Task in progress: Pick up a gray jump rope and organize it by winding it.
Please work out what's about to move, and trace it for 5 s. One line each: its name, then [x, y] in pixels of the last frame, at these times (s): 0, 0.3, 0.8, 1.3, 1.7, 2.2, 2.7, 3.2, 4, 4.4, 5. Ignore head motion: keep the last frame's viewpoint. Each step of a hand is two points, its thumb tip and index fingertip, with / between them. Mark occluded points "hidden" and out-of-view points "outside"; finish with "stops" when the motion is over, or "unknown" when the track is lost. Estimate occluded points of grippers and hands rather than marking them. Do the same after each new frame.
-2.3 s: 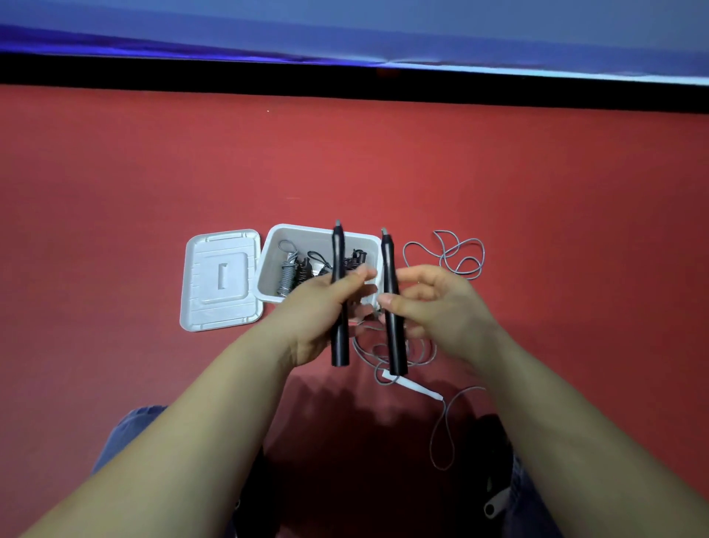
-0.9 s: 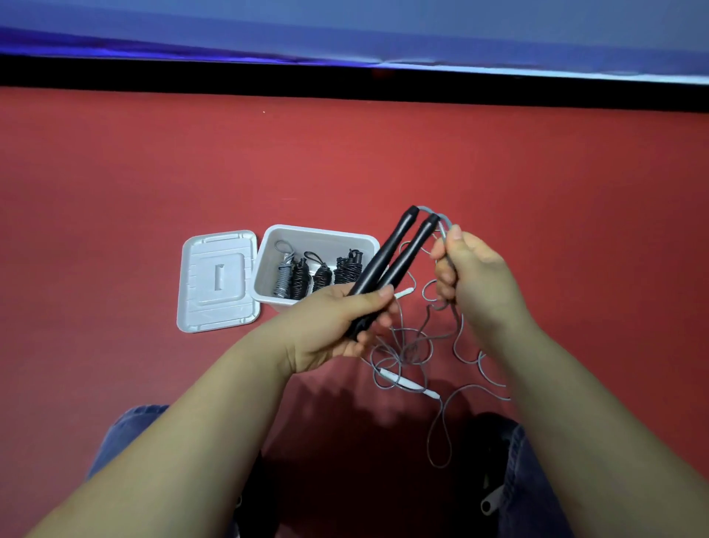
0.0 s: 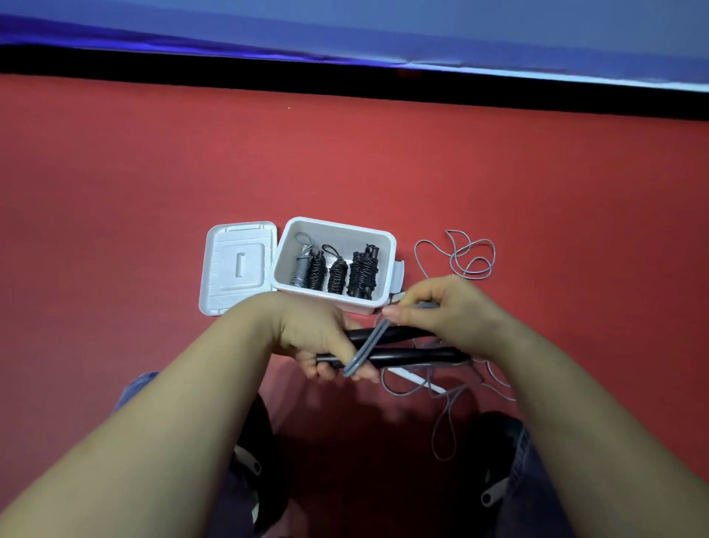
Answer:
gray jump rope with black handles: [390, 345] [402, 282] [421, 271] [430, 252] [373, 261] [398, 332] [442, 272] [365, 274] [434, 278] [375, 259] [396, 316]
left hand: [368, 387]/[373, 378] [383, 321]/[393, 333] [405, 309]/[399, 286] [383, 232]/[396, 230] [335, 222]/[347, 243] [390, 280]/[405, 287] [387, 244]/[420, 250] [326, 244]/[341, 270] [389, 242]/[420, 251] [332, 236]/[353, 249] [380, 265]/[390, 286]
right hand: [376, 319]/[396, 326] [492, 194]/[386, 256] [438, 223]/[425, 244] [465, 214]/[428, 238] [351, 298]/[366, 321] [387, 293]/[394, 316] [393, 265]/[393, 306] [355, 302]/[389, 320] [395, 270]/[402, 289] [360, 284]/[355, 330] [388, 283]/[423, 319]

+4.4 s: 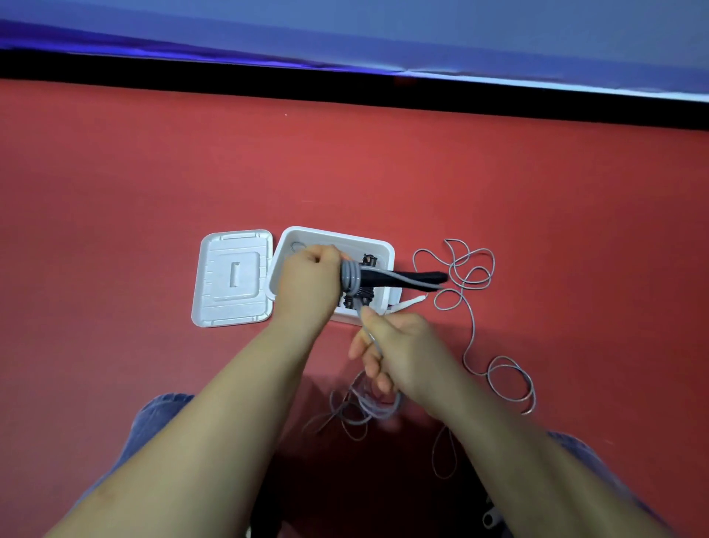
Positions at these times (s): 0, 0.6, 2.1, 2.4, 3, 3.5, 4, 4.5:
gray jump rope with black handles: [374, 277] [397, 338] [390, 333] [408, 307] [369, 273] [384, 315] [399, 310] [390, 279]
left hand: [330, 252]/[352, 266] [380, 283]/[390, 307] [374, 276]/[380, 299] [378, 259]/[389, 284] [325, 243]/[347, 257] [362, 265]/[373, 287] [372, 260]/[382, 283] [345, 247]/[365, 264]
right hand: [359, 305]/[354, 355] [388, 304]/[426, 342] [392, 314]/[423, 343] [404, 283]/[415, 322] [364, 301]/[363, 337] [387, 315]/[404, 327] [411, 286]/[417, 332] [394, 297]/[370, 317]

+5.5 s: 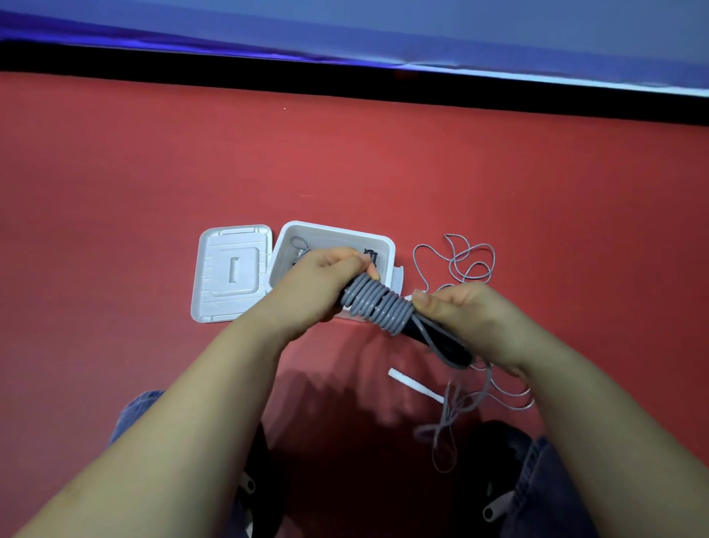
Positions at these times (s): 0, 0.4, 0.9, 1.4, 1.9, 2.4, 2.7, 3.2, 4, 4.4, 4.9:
gray jump rope with black handles: [392, 314] [400, 275] [376, 267] [384, 290] [377, 313] [389, 303] [403, 274] [394, 263] hidden hidden [358, 519]
left hand: [366, 258]/[375, 279] [361, 252]/[374, 262] [320, 235]/[342, 250] [345, 240]/[358, 264] [353, 258]/[361, 280] [354, 251]/[363, 271] [360, 255]/[365, 269] [328, 226]/[355, 247] unknown
right hand: [406, 295]/[422, 333] [420, 264]/[420, 296] [381, 310]/[378, 316] [400, 309]/[412, 310] [391, 321]/[405, 346] [411, 278]/[409, 321] [429, 260]/[411, 276] [432, 249]/[415, 279] unknown

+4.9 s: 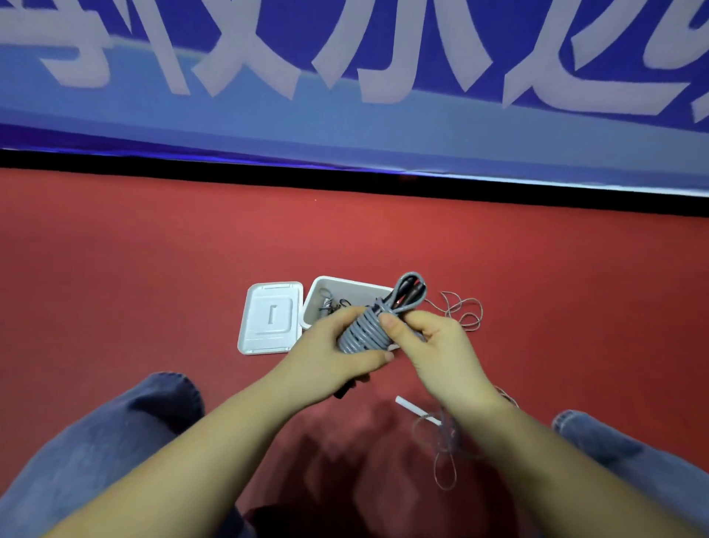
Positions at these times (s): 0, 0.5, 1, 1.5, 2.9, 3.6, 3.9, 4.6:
gray jump rope with black handles: [371, 328] [367, 308] [367, 326] [383, 355] [358, 324] [391, 327] [378, 305] [374, 331]
left hand: [390, 353]/[388, 325] [386, 323]/[377, 293] [371, 346]/[368, 316] [370, 370]/[388, 345] [361, 341]/[362, 306] [392, 341]/[397, 308] [392, 320]/[386, 288] [374, 350]/[378, 314]
right hand: [380, 315]/[388, 345] [391, 321]/[395, 339] [384, 340]/[388, 345] [393, 334]/[418, 354] [393, 326]/[402, 333] [413, 303]/[420, 324] [412, 301]/[403, 310] [396, 327]/[407, 331]

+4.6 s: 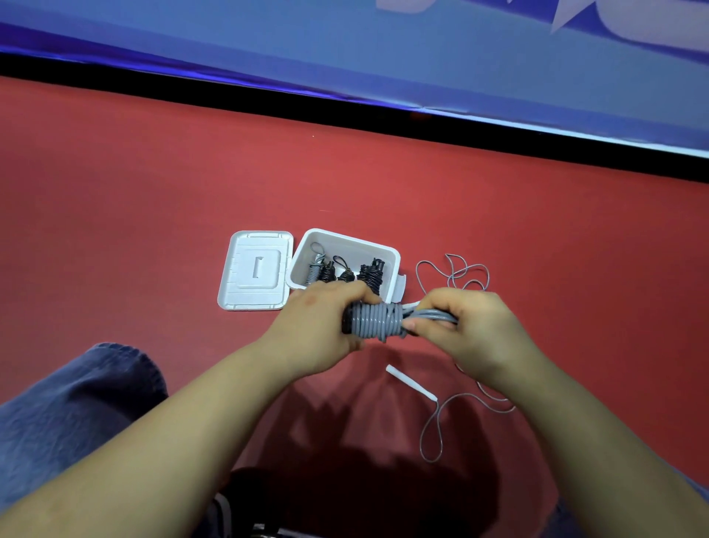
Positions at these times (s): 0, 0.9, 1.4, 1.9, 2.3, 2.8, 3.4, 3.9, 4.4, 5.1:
gray jump rope with black handles: [371, 319] [389, 291] [390, 304] [382, 318] [383, 311] [357, 299] [376, 339] [374, 325] [361, 339] [368, 324]
left hand: [369, 342]/[378, 296] [392, 306]/[407, 283] [412, 330]/[389, 289] [405, 353]/[403, 333] [422, 335]/[422, 316] [398, 299]/[381, 268] [389, 345]/[398, 305] [404, 332]/[395, 321] [405, 313]/[399, 333] [404, 340]/[398, 310]
right hand: [402, 319]/[415, 324] [414, 269]/[416, 289] [412, 275]/[426, 300] [402, 278]/[422, 305] [413, 266]/[404, 306] [403, 300]/[386, 289] [386, 326]/[384, 331] [391, 280]/[381, 307] [413, 294]/[405, 281] [393, 329]/[412, 326]

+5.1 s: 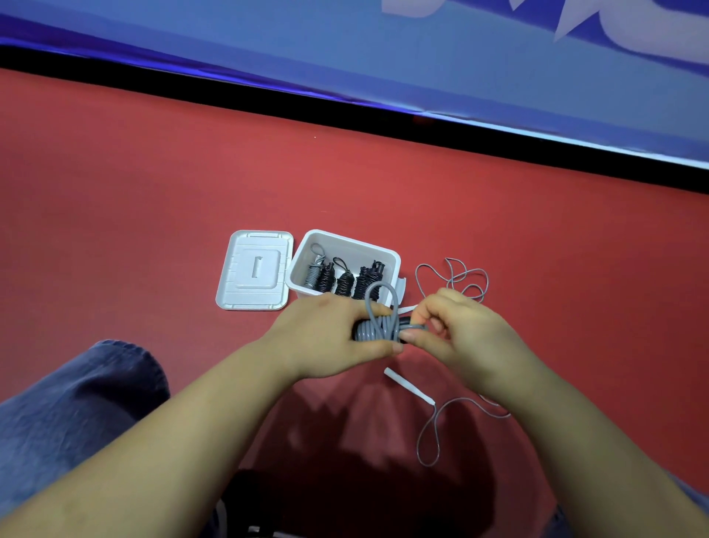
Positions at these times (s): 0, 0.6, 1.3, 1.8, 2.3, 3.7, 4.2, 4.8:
gray jump rope with black handles: [371, 328] [354, 358] [363, 322] [380, 317] [373, 312] [380, 327] [380, 322] [396, 322]
left hand: [408, 344]/[402, 315] [379, 381]/[382, 342] [392, 324]/[381, 299] [398, 323]/[388, 266] [395, 297]/[396, 267] [408, 321]/[412, 242] [396, 331]/[376, 239] [409, 333]/[419, 284]
right hand: [396, 334]/[416, 331] [372, 365]/[405, 374] [374, 331]/[378, 319] [398, 297]/[405, 309] [421, 269]/[409, 283] [410, 289]/[417, 295] [395, 283]/[417, 267] [468, 252]/[462, 276]

